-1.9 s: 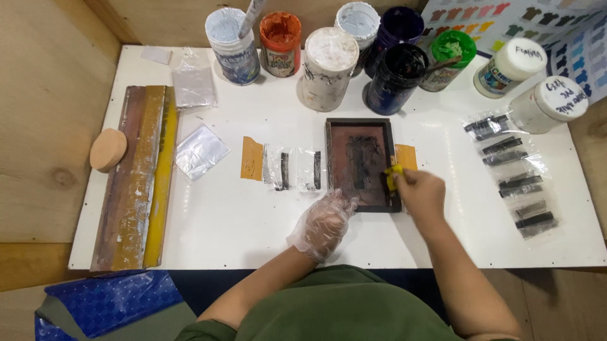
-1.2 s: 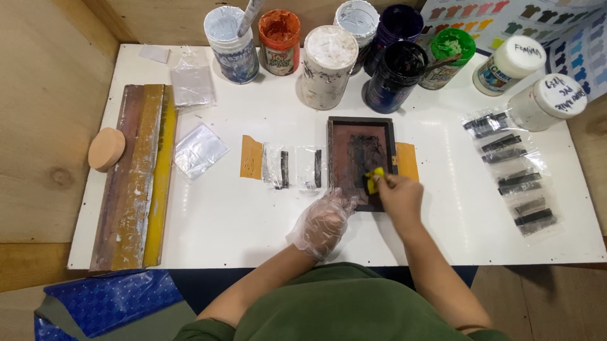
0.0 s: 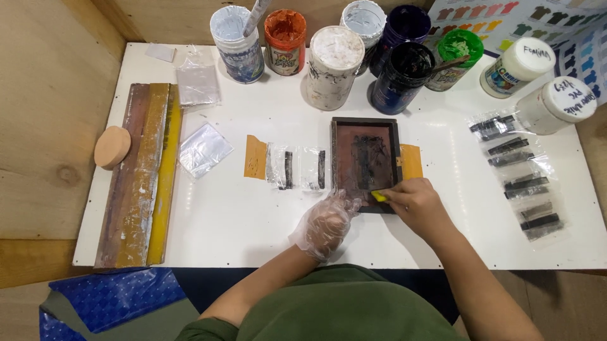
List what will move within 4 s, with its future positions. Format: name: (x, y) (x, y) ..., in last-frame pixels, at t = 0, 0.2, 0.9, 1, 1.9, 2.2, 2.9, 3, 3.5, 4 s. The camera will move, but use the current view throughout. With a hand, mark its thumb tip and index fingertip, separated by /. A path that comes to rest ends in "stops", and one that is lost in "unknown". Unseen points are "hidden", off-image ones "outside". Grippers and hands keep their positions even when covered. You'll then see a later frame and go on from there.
small yellow squeegee: (380, 197) (380, 203) (367, 186) (366, 183) (366, 172) (373, 158) (369, 168) (368, 165) (365, 165) (372, 157)
right hand: (387, 199)/(383, 194) (388, 208)/(384, 206) (372, 190)/(371, 191) (375, 184)/(375, 184) (373, 173)/(372, 172) (373, 162)/(375, 155) (377, 171)/(375, 168) (373, 168)/(372, 168) (371, 169)/(369, 168) (376, 161)/(377, 154)

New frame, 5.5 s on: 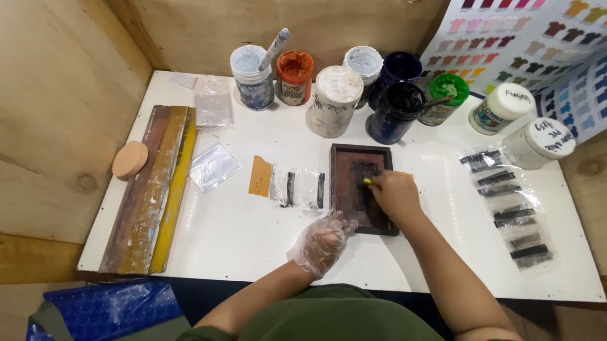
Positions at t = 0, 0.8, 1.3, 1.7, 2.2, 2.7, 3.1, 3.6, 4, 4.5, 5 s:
small yellow squeegee: (369, 182) (363, 192) (374, 187) (371, 185) (392, 184) (436, 184) (400, 194) (373, 194) (358, 196) (347, 208) (322, 233)
left hand: (347, 234)/(355, 225) (350, 238)/(354, 229) (353, 240)/(355, 230) (353, 240)/(353, 232) (354, 240)/(352, 233) (348, 229)/(346, 221) (354, 229)/(351, 220) (367, 226)/(367, 225) (365, 217)/(363, 214) (339, 221)/(339, 217) (314, 244)/(316, 214)
right hand: (373, 189)/(374, 186) (369, 196)/(367, 192) (377, 190)/(380, 186) (373, 185)/(377, 182) (393, 183)/(397, 182) (442, 191)/(442, 187) (404, 204)/(408, 193) (372, 214)/(379, 194) (363, 229)/(367, 197) (351, 249)/(353, 217) (395, 220)/(399, 214)

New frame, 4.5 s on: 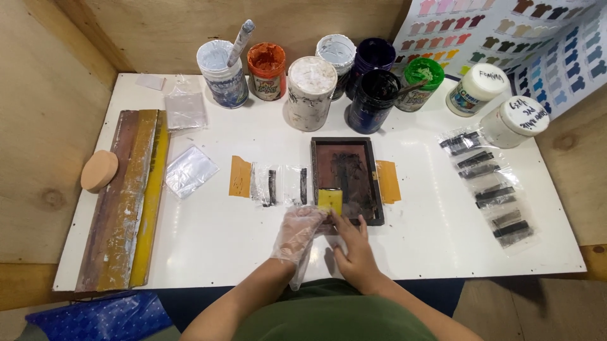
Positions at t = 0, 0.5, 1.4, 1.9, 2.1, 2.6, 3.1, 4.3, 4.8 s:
small yellow squeegee: (330, 202) (304, 231) (304, 216) (301, 217) (299, 216) (300, 217) (303, 221) (357, 234) (407, 217)
dark wooden screen-printing frame: (346, 181) (346, 181) (345, 181) (346, 181) (347, 182) (364, 177) (409, 173) (417, 175) (481, 186)
left hand: (323, 215)/(323, 211) (297, 242)/(298, 211) (291, 227)/(289, 203) (289, 222)/(289, 200) (288, 223)/(287, 202) (289, 222)/(288, 197) (294, 228)/(294, 203) (346, 245)/(353, 218) (386, 190)/(401, 205)
right hand: (336, 243)/(336, 211) (379, 210)/(382, 203) (376, 212)/(383, 198) (380, 206)/(381, 194) (383, 205)/(385, 194) (399, 207)/(402, 200) (446, 212)/(448, 209) (453, 218)/(451, 211) (509, 235)/(510, 234)

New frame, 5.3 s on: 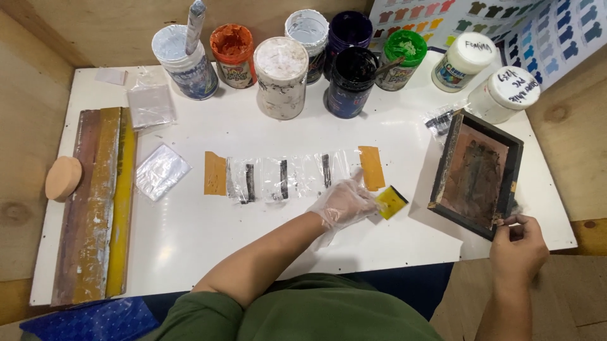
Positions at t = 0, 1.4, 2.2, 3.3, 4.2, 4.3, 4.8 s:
small yellow squeegee: (391, 202) (190, 198) (264, 241) (262, 234) (174, 262) (165, 261) (165, 260)
dark wooden screen-printing frame: (476, 174) (430, 166) (279, 175) (270, 182) (169, 208) (158, 207) (155, 209)
clear plastic strip with black stripes: (293, 176) (293, 176) (293, 176) (293, 176) (293, 176) (293, 176) (246, 188)
left hand: (371, 205)/(372, 185) (184, 212)/(166, 191) (263, 253)/(252, 241) (239, 235)/(241, 239) (149, 254)/(137, 246) (144, 256)/(133, 247) (138, 258)/(127, 248)
right hand: (504, 224)/(506, 222) (467, 206)/(468, 206) (327, 210)/(322, 216) (318, 214)/(314, 222) (256, 187)/(249, 180) (256, 173)/(248, 165) (247, 170)/(244, 169)

